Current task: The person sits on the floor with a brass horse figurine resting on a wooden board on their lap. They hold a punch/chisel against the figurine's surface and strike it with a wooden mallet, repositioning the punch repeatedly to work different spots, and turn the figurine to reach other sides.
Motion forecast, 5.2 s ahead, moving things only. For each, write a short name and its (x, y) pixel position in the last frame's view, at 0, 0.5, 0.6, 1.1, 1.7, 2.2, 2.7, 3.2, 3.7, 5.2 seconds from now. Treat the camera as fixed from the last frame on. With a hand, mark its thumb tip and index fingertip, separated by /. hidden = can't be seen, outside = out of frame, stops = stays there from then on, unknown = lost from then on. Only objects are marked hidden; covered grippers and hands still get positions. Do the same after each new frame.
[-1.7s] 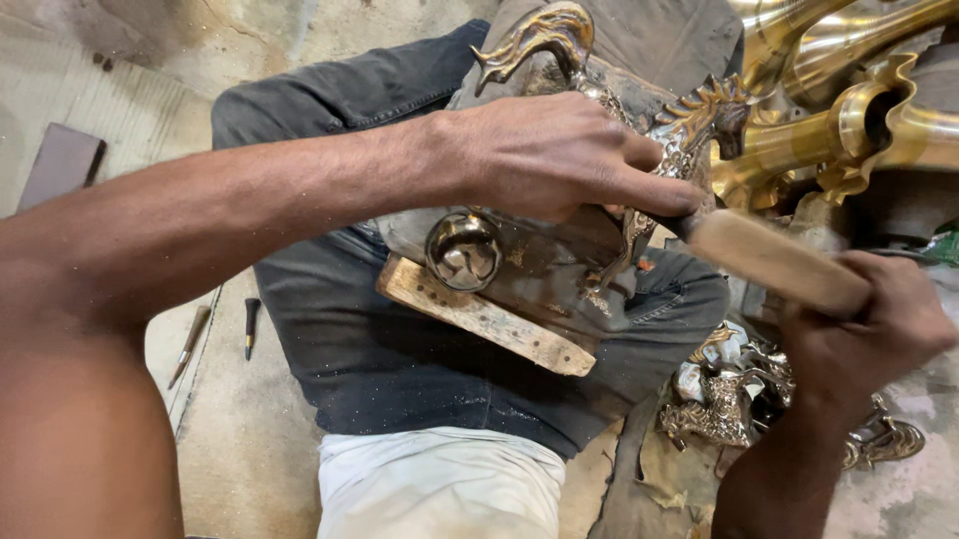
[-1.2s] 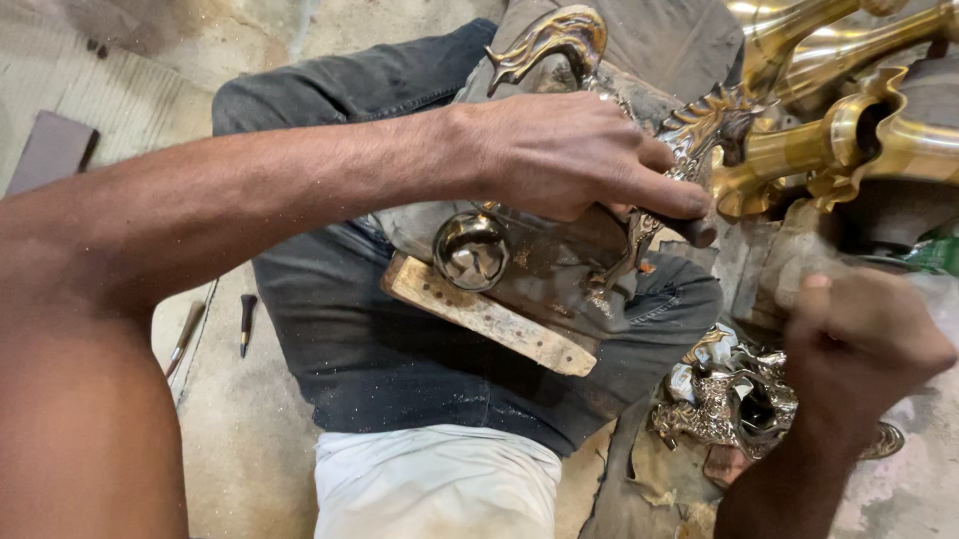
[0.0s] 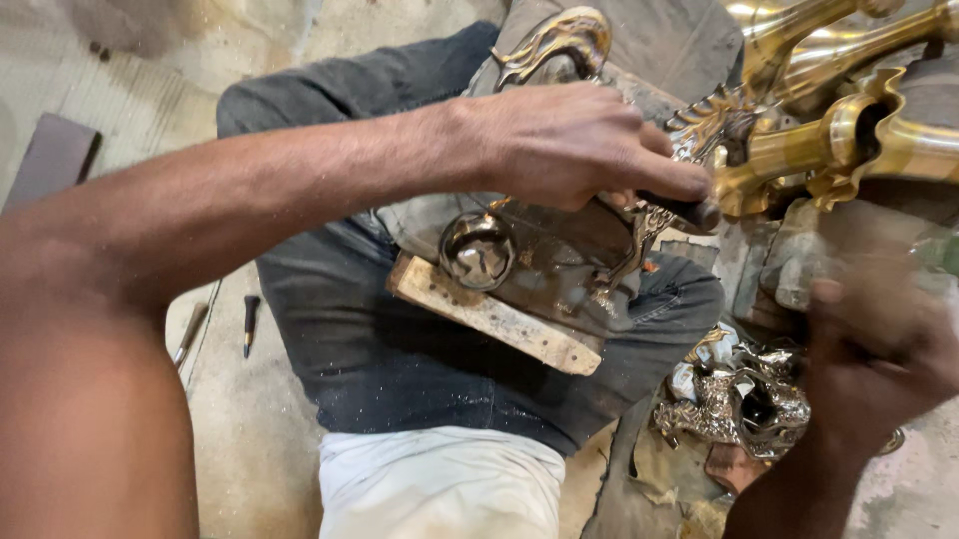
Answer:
wooden mallet stick: (877, 284) (911, 328) (906, 337) (909, 354) (855, 305) (878, 330) (856, 313) (821, 273) (795, 255) (825, 192)
dark steel punch: (679, 208) (681, 209) (678, 208) (677, 204) (679, 202) (675, 193) (668, 180) (650, 170) (625, 165) (614, 147)
left hand: (624, 196)/(712, 185) (614, 218)/(708, 192) (611, 205)/(703, 189) (608, 198)/(702, 191) (602, 185)/(704, 183) (600, 186)/(701, 178) (591, 159)/(691, 153) (565, 165)/(667, 143) (555, 169)/(640, 139) (543, 154)/(630, 119)
right hand: (820, 294)/(858, 306) (831, 299)/(863, 301) (828, 305)/(858, 308) (822, 299)/(855, 303) (784, 297)/(813, 318) (800, 282)/(830, 289) (776, 269)/(802, 282) (753, 246)/(769, 251) (735, 234)/(753, 239) (747, 178)/(799, 156)

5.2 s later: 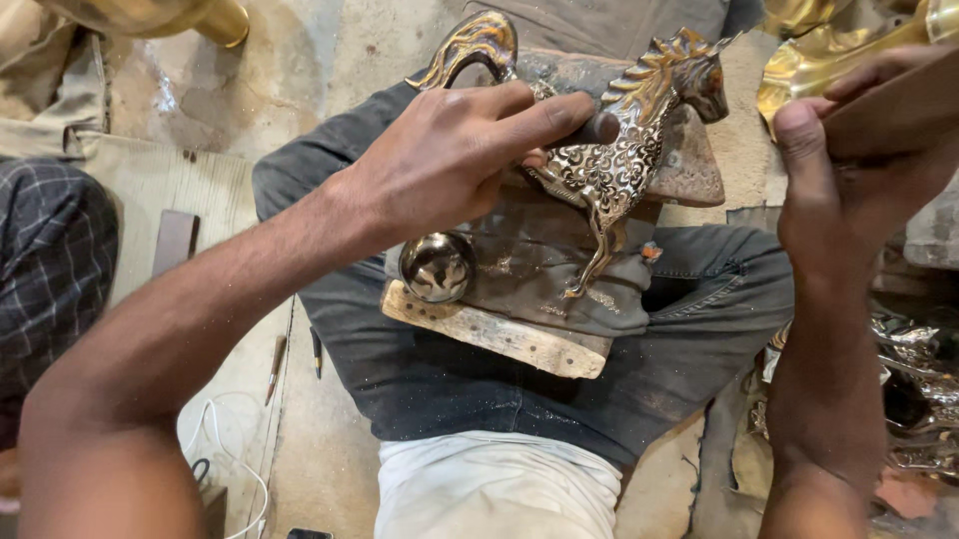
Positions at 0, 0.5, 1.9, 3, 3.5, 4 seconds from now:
wooden mallet stick: (899, 114) (903, 104) (946, 54) (935, 69) (950, 88) outside
dark steel punch: (584, 132) (576, 126) (578, 119) (586, 115) stops
left hand: (518, 156)/(586, 100) (502, 149)/(586, 96) (504, 155)/(582, 83) (544, 148)/(587, 75) (546, 149)/(594, 73) (545, 143)/(595, 61)
right hand: (788, 120)/(846, 78) (791, 103)/(863, 53) (859, 76)/(895, 32) (838, 68)/outside (838, 85)/(951, 23) (841, 89)/(939, 54)

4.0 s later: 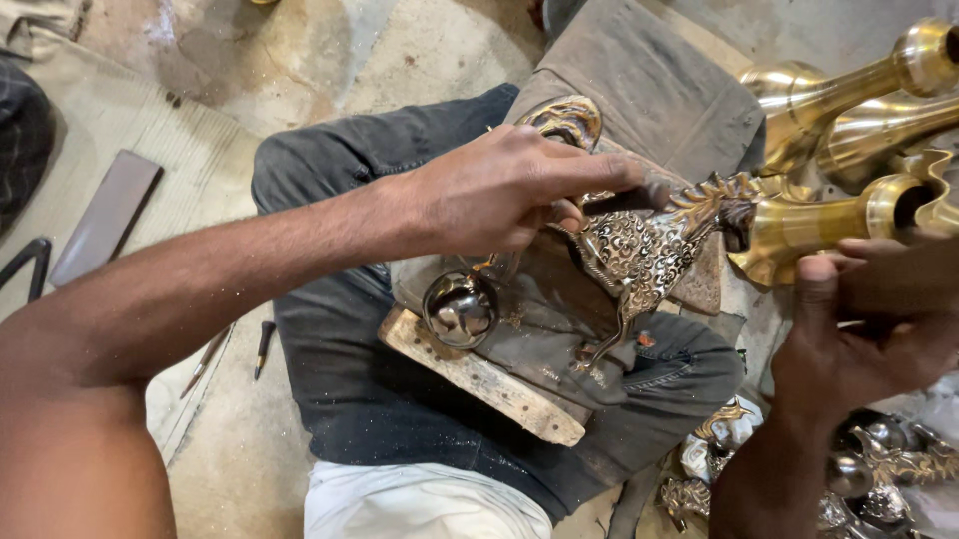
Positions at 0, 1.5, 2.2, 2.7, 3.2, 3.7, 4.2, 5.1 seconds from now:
wooden mallet stick: (902, 280) (777, 234) (834, 271) (851, 242) (865, 239) (868, 235) (874, 233) (723, 217)
dark steel punch: (626, 201) (620, 197) (616, 186) (609, 184) (609, 186) (607, 183) (607, 178) (597, 170)
left hand: (575, 215)/(649, 167) (579, 210)/(656, 164) (570, 211)/(636, 159) (536, 198)/(624, 159) (530, 202)/(620, 161) (546, 203)/(619, 157) (560, 197)/(622, 151) (550, 188)/(613, 142)
right hand: (817, 250)/(892, 251) (790, 271)/(835, 264) (772, 261)/(833, 242) (754, 269)/(815, 251) (737, 266)/(814, 257) (731, 267)/(821, 257) (749, 260)/(837, 255) (757, 274)/(800, 240)

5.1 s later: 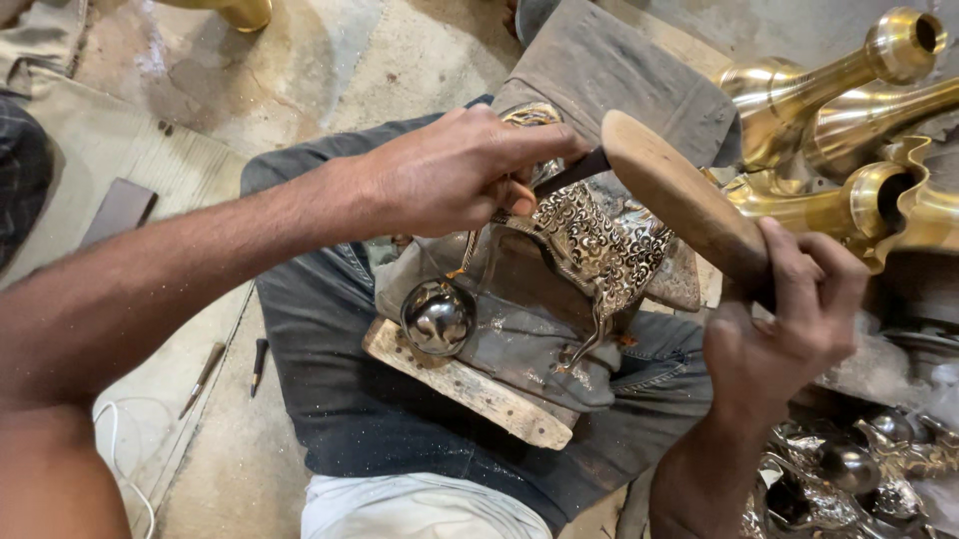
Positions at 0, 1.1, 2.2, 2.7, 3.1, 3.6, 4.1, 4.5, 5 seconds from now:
wooden mallet stick: (704, 214) (717, 205) (874, 330) (741, 266) (715, 195) (745, 205) (746, 193) (692, 255) (679, 247)
dark steel punch: (571, 174) (562, 170) (565, 232) (570, 246) (557, 237) (561, 246) stops
left hand: (527, 195)/(584, 146) (526, 198)/(573, 144) (584, 274)/(581, 222) (571, 260)/(580, 225) (539, 255)/(558, 234) (535, 267)/(562, 245) (546, 265)/(563, 239) (552, 262)/(566, 239) (557, 264)/(559, 240)
right hand: (742, 269)/(780, 232) (718, 262)/(762, 220) (700, 376)/(728, 374) (811, 302)/(835, 272) (841, 277)/(870, 224) (833, 302)/(837, 251) (834, 298)/(838, 246) (826, 296)/(844, 242) (846, 304)/(842, 247)

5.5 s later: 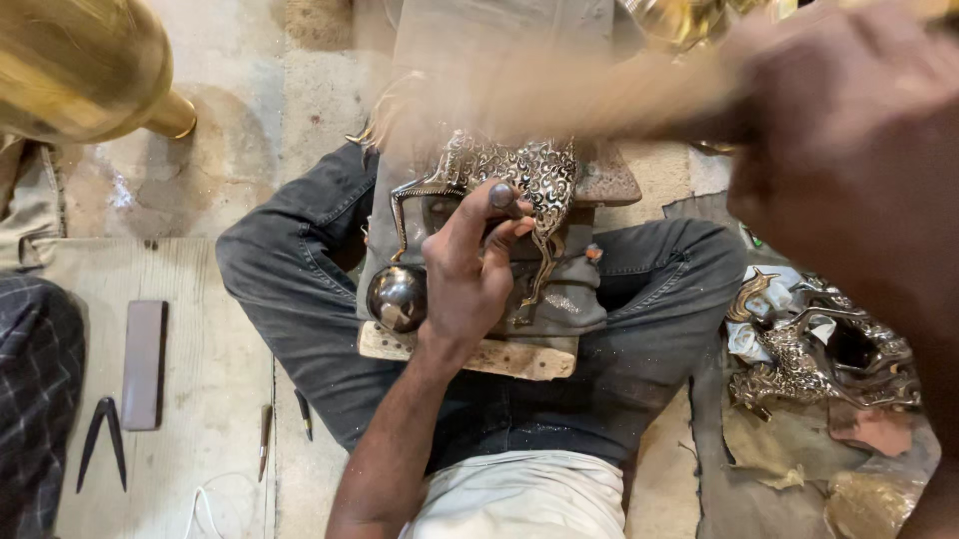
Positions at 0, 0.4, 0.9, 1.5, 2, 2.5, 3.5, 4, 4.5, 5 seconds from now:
wooden mallet stick: (607, 93) (600, 156) (604, 164) (597, 165) (605, 170) (607, 183) (620, 106) (621, 177) (729, 112) (671, 148)
dark steel punch: (503, 201) hidden hidden hidden hidden hidden (484, 235) (496, 228) (507, 221) (506, 226)
left hand: (499, 223)/(505, 190) (506, 216)/(502, 191) (497, 233)/(514, 202) (503, 224)/(509, 203) (484, 247)/(513, 209) (489, 239)/(499, 215) (481, 246)/(490, 220) (476, 246)/(507, 226) (472, 252)/(515, 220) (478, 252)/(517, 220)
right hand: (759, 121)/(732, 79) (754, 120)/(746, 86) (762, 149)/(727, 103) (746, 134)/(722, 67) (748, 135)/(720, 98) (744, 136)/(732, 118) (740, 153)/(726, 116) (746, 167)/(730, 123) (746, 170)/(729, 129) (746, 169)/(733, 135)

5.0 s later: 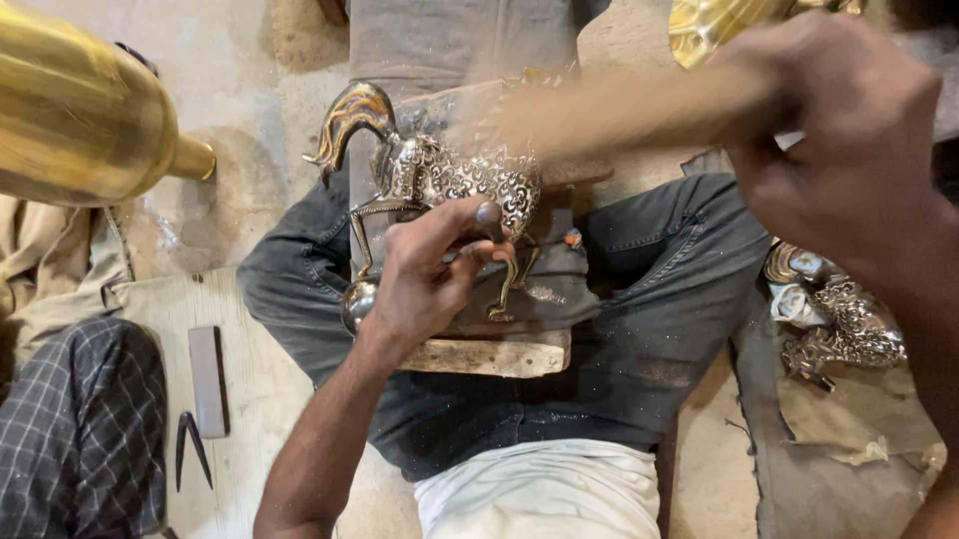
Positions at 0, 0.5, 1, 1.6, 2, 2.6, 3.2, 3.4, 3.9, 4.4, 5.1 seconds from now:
wooden mallet stick: (644, 108) (607, 157) (619, 153) (672, 93) (662, 128) (768, 94) (639, 183) (638, 154) (560, 144) (550, 163) (550, 79)
dark steel punch: (490, 219) hidden hidden (509, 223) (507, 224) (516, 227) (456, 224) (434, 223) (476, 246) (482, 242) (490, 236)
left hand: (468, 249)/(498, 212) (471, 249)/(505, 210) (471, 252)/(506, 209) (468, 260)/(511, 210) (467, 261)/(512, 209) (478, 259)/(516, 212) (510, 259)/(514, 224) (477, 250)/(455, 213) (492, 267)/(471, 225) (493, 266)/(472, 227) (507, 261)/(491, 230)
right hand: (738, 116)/(708, 82) (747, 118)/(714, 76) (730, 118)/(700, 89) (731, 144)/(740, 86) (738, 143)/(713, 98) (739, 163)/(719, 126) (718, 166)/(711, 135) (722, 167)/(700, 114) (672, 112)/(645, 67) (694, 105)/(685, 81) (668, 97)/(647, 33)

